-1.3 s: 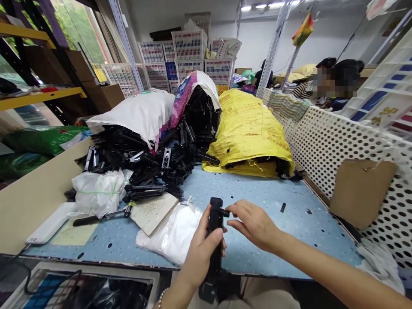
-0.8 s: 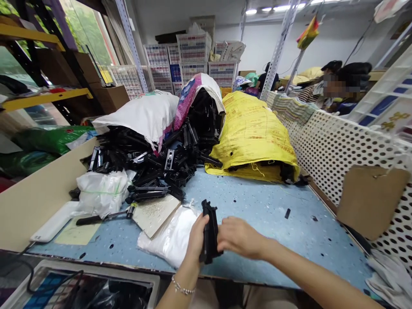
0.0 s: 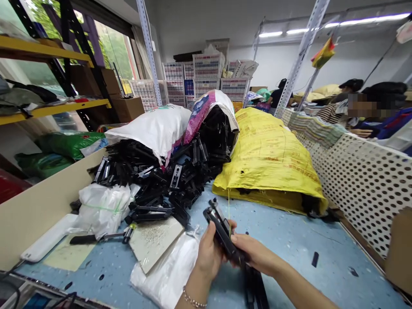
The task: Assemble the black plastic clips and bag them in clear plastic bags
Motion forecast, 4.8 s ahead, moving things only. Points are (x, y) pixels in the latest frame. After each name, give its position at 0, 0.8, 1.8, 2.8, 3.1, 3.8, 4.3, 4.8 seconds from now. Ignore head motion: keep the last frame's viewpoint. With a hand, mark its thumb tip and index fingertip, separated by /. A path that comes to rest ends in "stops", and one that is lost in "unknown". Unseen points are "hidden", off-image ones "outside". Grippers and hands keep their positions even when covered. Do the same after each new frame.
black plastic clip: (256, 290) (256, 290) (256, 290) (256, 290) (256, 290) (256, 290) (256, 290) (283, 302)
black plastic clip: (224, 235) (221, 282) outside stops
black plastic clip: hidden hidden (230, 253) (219, 291) (237, 305) outside stops
black plastic clip: hidden hidden hidden hidden (245, 201) (257, 286) outside outside
left hand: (211, 222)/(223, 217) (215, 244)/(216, 241) (229, 249)/(228, 233) (220, 269)/(208, 254) (229, 286)/(219, 262) (246, 260)/(232, 226) (211, 248)/(216, 252) (218, 262)/(212, 250)
right hand: (233, 228)/(226, 243) outside/(225, 303) (252, 257)/(246, 267) (240, 226)/(236, 228) (246, 202)/(246, 201) (257, 261)/(248, 246) outside (274, 287)/(261, 268)

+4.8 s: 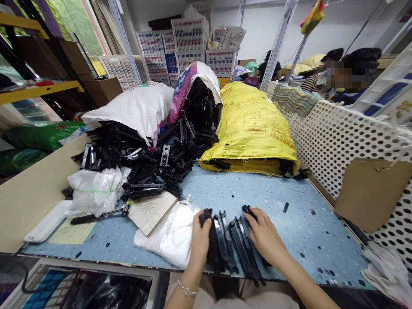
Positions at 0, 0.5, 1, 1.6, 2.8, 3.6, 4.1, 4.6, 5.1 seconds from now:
black plastic clip: (256, 233) (278, 229) stops
black plastic clip: (246, 250) (246, 250) (246, 250) (246, 250) (246, 250) (246, 250) (246, 250) (268, 239) (272, 246)
black plastic clip: (211, 241) (236, 234) stops
black plastic clip: hidden (219, 163) (215, 208) (207, 228) (222, 229) (224, 234) stops
black plastic clip: hidden hidden hidden hidden hidden (220, 242) (208, 236) (202, 240) (196, 259)
left hand: (208, 218)/(203, 211) (220, 224)/(215, 209) (215, 203)/(217, 196) (205, 209)/(211, 208) (217, 219)/(210, 208) (224, 232)/(219, 216) (207, 219)/(206, 214) (199, 218)/(210, 230) (190, 247)/(189, 241)
right hand: (253, 229)/(244, 219) (221, 165)/(222, 163) (235, 207)/(229, 220) (218, 225)/(214, 214) unknown

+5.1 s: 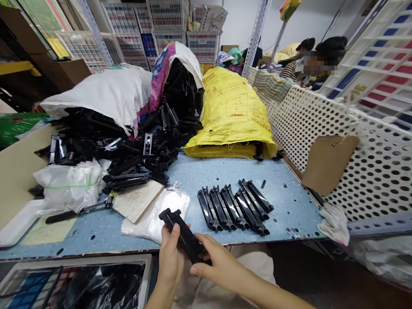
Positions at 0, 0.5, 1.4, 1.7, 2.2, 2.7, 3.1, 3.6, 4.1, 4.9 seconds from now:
black plastic clip: (221, 208) (221, 208) (221, 208) (221, 208) (221, 208) (221, 208) (221, 208) (221, 208) (217, 215) (182, 193)
black plastic clip: (208, 209) (208, 209) (208, 209) (193, 205) (190, 202) (168, 234) (167, 235) (132, 288) hidden hidden
black plastic clip: (185, 236) (193, 229) (187, 163) stops
clear plastic bag: hidden hidden hidden hidden hidden (167, 211) (162, 218) (145, 263) hidden hidden
left hand: (177, 225)/(177, 221) (171, 219)/(171, 224) (167, 218)/(165, 226) (167, 216)/(165, 221) (159, 221)/(166, 214) (156, 222)/(161, 205) (153, 234)/(165, 211) (132, 305)/(151, 274) outside (166, 214)/(168, 218)
right hand: (192, 272)/(189, 239) (199, 259)/(198, 237) (204, 182)/(193, 179) (203, 194)/(195, 195) (209, 189)/(197, 188) (187, 228)/(177, 248) (187, 222)/(173, 242) (184, 276)/(166, 261) (217, 199)/(206, 200) (181, 203)/(178, 204)

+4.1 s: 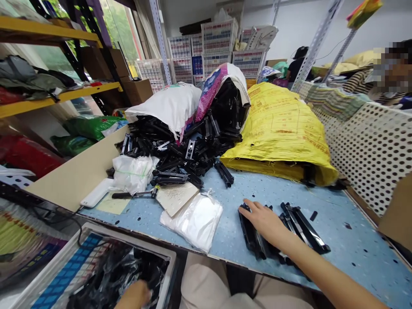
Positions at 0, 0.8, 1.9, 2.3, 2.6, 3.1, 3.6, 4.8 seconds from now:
black plastic clip: (277, 245) (277, 245) (277, 245) (250, 230) (240, 211) (222, 200) (222, 197) (215, 235)
black plastic clip: (252, 233) (221, 199) hidden hidden hidden hidden hidden hidden
left hand: (149, 297)/(151, 301) (200, 216)/(201, 220) unknown
right hand: (253, 217)/(239, 213) (219, 209)/(215, 210) (253, 228)/(239, 225) (257, 220)/(247, 217) (241, 220)/(233, 216) (221, 211)/(217, 214) (220, 208)/(218, 209) (229, 249)/(216, 255)

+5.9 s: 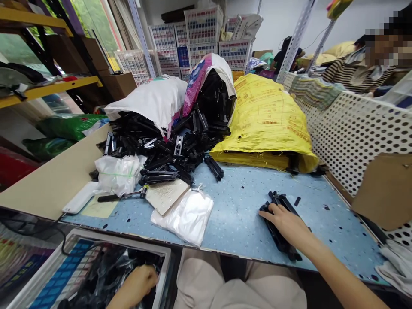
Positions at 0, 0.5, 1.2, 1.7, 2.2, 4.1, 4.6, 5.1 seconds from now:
black plastic clip: (290, 210) (290, 210) (290, 210) (290, 210) hidden (181, 229) hidden hidden
black plastic clip: (279, 232) (233, 212) (211, 230) (173, 242) hidden hidden hidden hidden
black plastic clip: (214, 167) (214, 167) (214, 167) (214, 167) (214, 167) (214, 167) (214, 166) (221, 217)
clear plastic bag: hidden (193, 213) (194, 209) (177, 239) hidden hidden hidden hidden
left hand: (156, 279)/(154, 291) (195, 212)/(193, 219) (185, 217)/(194, 203) (180, 282)/(190, 281) (171, 256)/(171, 267) (193, 271)/(204, 247) unknown
right hand: (278, 220)/(259, 214) (239, 215)/(235, 213) (219, 236)/(211, 241) (222, 245)/(214, 233) unknown

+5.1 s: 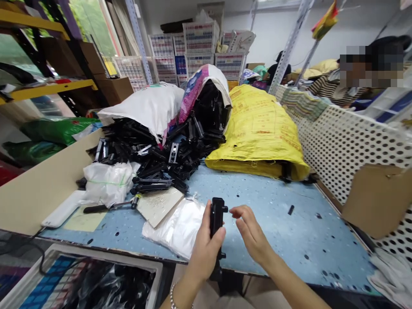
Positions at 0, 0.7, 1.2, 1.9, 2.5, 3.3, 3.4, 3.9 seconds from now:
black plastic clip: (217, 232) (215, 225) (240, 228) (249, 222) stops
black plastic clip: (286, 171) (286, 171) (289, 170) (236, 219) (224, 211) (234, 223) (235, 224) (255, 257)
black plastic clip: (310, 179) (310, 179) (310, 179) (310, 179) (310, 179) (315, 183) (311, 189) (242, 220)
left hand: (222, 229)/(209, 205) (216, 212)/(212, 203) (233, 218)/(230, 206) (242, 210)/(236, 209) (230, 200)/(225, 203) (225, 216)/(220, 205) (232, 215)/(227, 205) (251, 222)/(230, 198)
right hand: (237, 223)/(229, 220) (227, 243)/(227, 246) (288, 176)/(285, 175) (237, 195)/(235, 203) (230, 243)/(228, 237) (325, 183)/(321, 182) (323, 199)/(320, 194) (262, 214)/(259, 202)

